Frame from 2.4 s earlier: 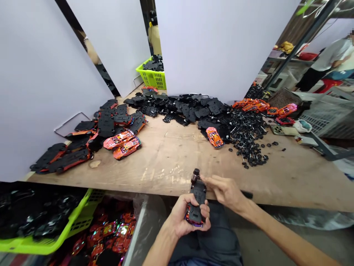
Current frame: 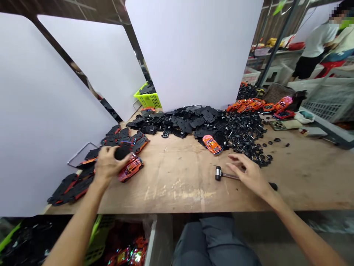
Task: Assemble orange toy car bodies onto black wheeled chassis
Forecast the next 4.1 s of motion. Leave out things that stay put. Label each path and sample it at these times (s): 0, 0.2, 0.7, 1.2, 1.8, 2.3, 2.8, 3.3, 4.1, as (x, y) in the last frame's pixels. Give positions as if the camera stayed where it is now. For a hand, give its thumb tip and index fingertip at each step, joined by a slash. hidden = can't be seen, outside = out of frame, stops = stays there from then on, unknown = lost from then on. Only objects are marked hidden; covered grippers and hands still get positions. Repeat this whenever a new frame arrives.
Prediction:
assembled orange toy car: (122, 151) (116, 142) (118, 150) stops
orange toy car body: (212, 144) (212, 144) (213, 154) (213, 157) (213, 157) (213, 157) (210, 154) (188, 186) (186, 186)
black wheeled chassis: hidden hidden hidden (190, 127) (186, 174) (189, 187) (189, 186) (188, 190) (185, 190)
left hand: (132, 154)/(121, 149) (125, 141)/(116, 138) (196, 139)/(197, 132) (193, 134)/(193, 129) (184, 171)/(180, 168) (187, 182)/(186, 181) (185, 182)/(183, 183) (181, 179)/(184, 183) (182, 181)/(179, 186)
right hand: (228, 163)/(227, 156) (214, 151)/(220, 139) (214, 154)/(215, 146) (242, 141)/(244, 142) (250, 141)/(252, 143) (182, 203)/(182, 175) (210, 160)/(208, 148) (192, 193)/(183, 181) (188, 197)/(185, 181)

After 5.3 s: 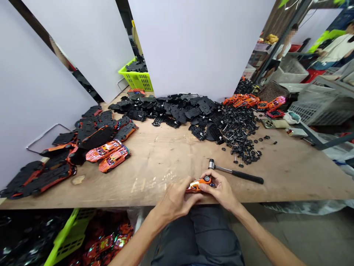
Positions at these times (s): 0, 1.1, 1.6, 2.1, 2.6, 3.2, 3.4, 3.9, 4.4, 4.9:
small black-handled hammer: (235, 172) (235, 172) (235, 172) (235, 174) (228, 186) (230, 179) (226, 182) (231, 171) (236, 172) (236, 172)
orange toy car body: (200, 184) (195, 187) (196, 185) (198, 205) (191, 217) (192, 212) (192, 214) (193, 193) (194, 175) (198, 173)
black wheeled chassis: (200, 185) (196, 186) (196, 183) (203, 206) (192, 216) (191, 212) (192, 214) (193, 195) (195, 180) (198, 177)
left hand: (201, 193)/(199, 186) (195, 183)/(192, 185) (193, 185)/(195, 185) (206, 220)/(205, 210) (192, 213)/(202, 207) (190, 212)/(200, 205) (190, 210)/(200, 204) unknown
right hand: (200, 184)/(201, 179) (204, 186)/(200, 181) (200, 187)/(202, 181) (219, 178)/(217, 172) (223, 191)/(209, 182) (220, 188)/(206, 182) (217, 188)/(203, 184) (226, 172)/(221, 163) (206, 177)/(206, 170) (207, 177)/(209, 170)

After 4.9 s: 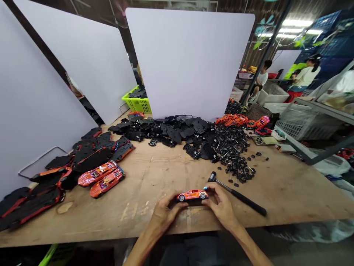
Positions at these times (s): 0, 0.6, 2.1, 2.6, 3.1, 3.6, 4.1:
orange toy car body: (192, 195) (192, 204) (104, 150) (102, 155) stops
black wheeled chassis: (192, 199) (193, 209) (103, 148) (101, 151) stops
black wheeled chassis: (192, 151) (192, 151) (192, 151) (193, 151) (183, 175) (188, 191) (190, 194)
left hand: (185, 203)/(185, 197) (185, 208)/(185, 200) (116, 155)/(107, 149) (158, 142)/(153, 147) (179, 164)/(175, 170) (181, 182)/(176, 187) (184, 186)/(180, 189)
right hand: (202, 200)/(204, 191) (208, 206)/(205, 198) unknown

